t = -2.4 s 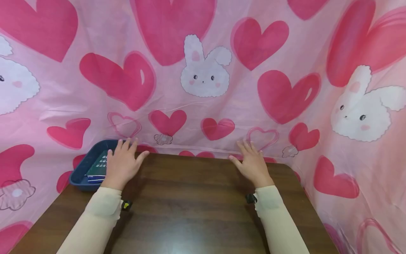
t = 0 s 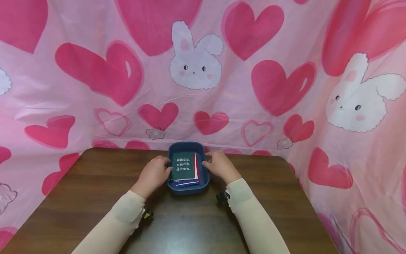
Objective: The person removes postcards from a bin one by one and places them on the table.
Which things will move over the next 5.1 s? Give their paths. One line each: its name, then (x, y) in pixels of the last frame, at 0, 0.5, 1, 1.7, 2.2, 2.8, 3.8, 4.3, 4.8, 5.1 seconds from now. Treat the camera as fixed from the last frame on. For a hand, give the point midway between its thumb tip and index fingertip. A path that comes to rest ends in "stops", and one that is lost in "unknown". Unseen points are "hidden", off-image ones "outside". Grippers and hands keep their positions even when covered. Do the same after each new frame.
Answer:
dark green postcard: (183, 166) (188, 168) (189, 168) (189, 168) (188, 168) (190, 163) (223, 158) (225, 167) (222, 171) (222, 172)
right hand: (203, 160) (210, 163) (210, 160) (193, 158) (188, 166) (195, 159) (229, 148) (229, 160) (228, 166) (228, 165)

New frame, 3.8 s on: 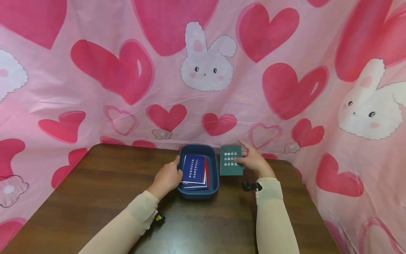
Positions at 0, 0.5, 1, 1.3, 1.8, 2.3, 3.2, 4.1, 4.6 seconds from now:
dark green postcard: (232, 160) (233, 171) (232, 175) (232, 176) (221, 172) stops
blue postcard with white text: (194, 169) (194, 169) (194, 169) (194, 169) (194, 169) (194, 169) (193, 170) (199, 163) (222, 155)
right hand: (236, 150) (236, 163) (235, 168) (235, 168) (226, 156) (200, 153) (195, 165) (203, 150) (227, 146)

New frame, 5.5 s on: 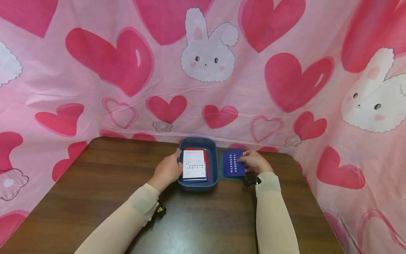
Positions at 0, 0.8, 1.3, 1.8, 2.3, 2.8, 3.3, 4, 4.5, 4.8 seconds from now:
white postcard with dark text: (194, 164) (194, 164) (194, 164) (194, 164) (194, 164) (194, 164) (195, 164) (204, 154) (222, 150) (233, 152)
right hand: (239, 160) (239, 162) (238, 160) (229, 151) (205, 147) (194, 157) (196, 160) (205, 141) (226, 140) (238, 144)

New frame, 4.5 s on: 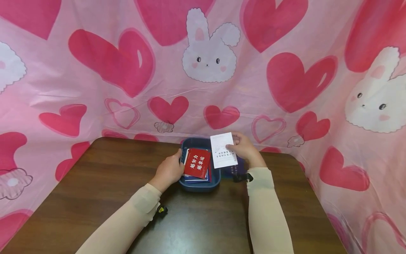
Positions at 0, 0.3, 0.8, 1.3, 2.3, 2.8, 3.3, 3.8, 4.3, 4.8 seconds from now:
white postcard with dark text: (224, 150) (236, 152) (239, 163) (239, 165) (234, 168) stops
red postcard with large white characters: (197, 163) (197, 163) (197, 163) (197, 163) (197, 163) (197, 163) (197, 164) (196, 164) (200, 159) (216, 146)
right hand: (228, 141) (240, 144) (243, 157) (244, 163) (230, 149) (204, 146) (200, 155) (198, 158) (202, 146) (222, 137)

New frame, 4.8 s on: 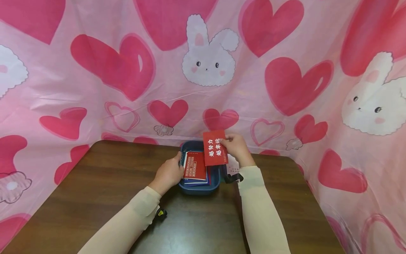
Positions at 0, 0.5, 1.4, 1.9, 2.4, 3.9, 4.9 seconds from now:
red postcard with large white characters: (216, 148) (240, 152) (240, 166) stops
red postcard with dense text block: (195, 166) (195, 166) (195, 166) (195, 166) (195, 166) (194, 165) (206, 154)
right hand: (221, 140) (245, 146) (244, 163) (246, 166) (243, 161) (196, 161) (209, 143)

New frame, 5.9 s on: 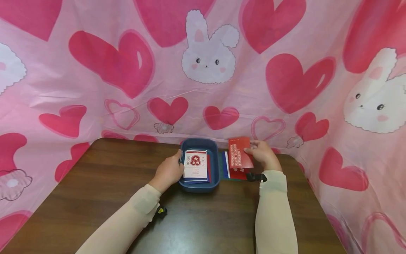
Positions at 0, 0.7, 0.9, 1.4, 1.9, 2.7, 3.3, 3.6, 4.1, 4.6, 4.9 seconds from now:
red postcard with dense text block: (240, 153) (241, 163) (240, 163) stops
white postcard with red round emblem: (195, 164) (195, 164) (195, 164) (195, 164) (195, 164) (195, 164) (195, 164) (197, 161) (205, 153) (225, 147) (237, 150)
right hand: (247, 146) (246, 159) (247, 163) (247, 163) (235, 152) (198, 153) (198, 158) (199, 153) (208, 140) (230, 139) (242, 142)

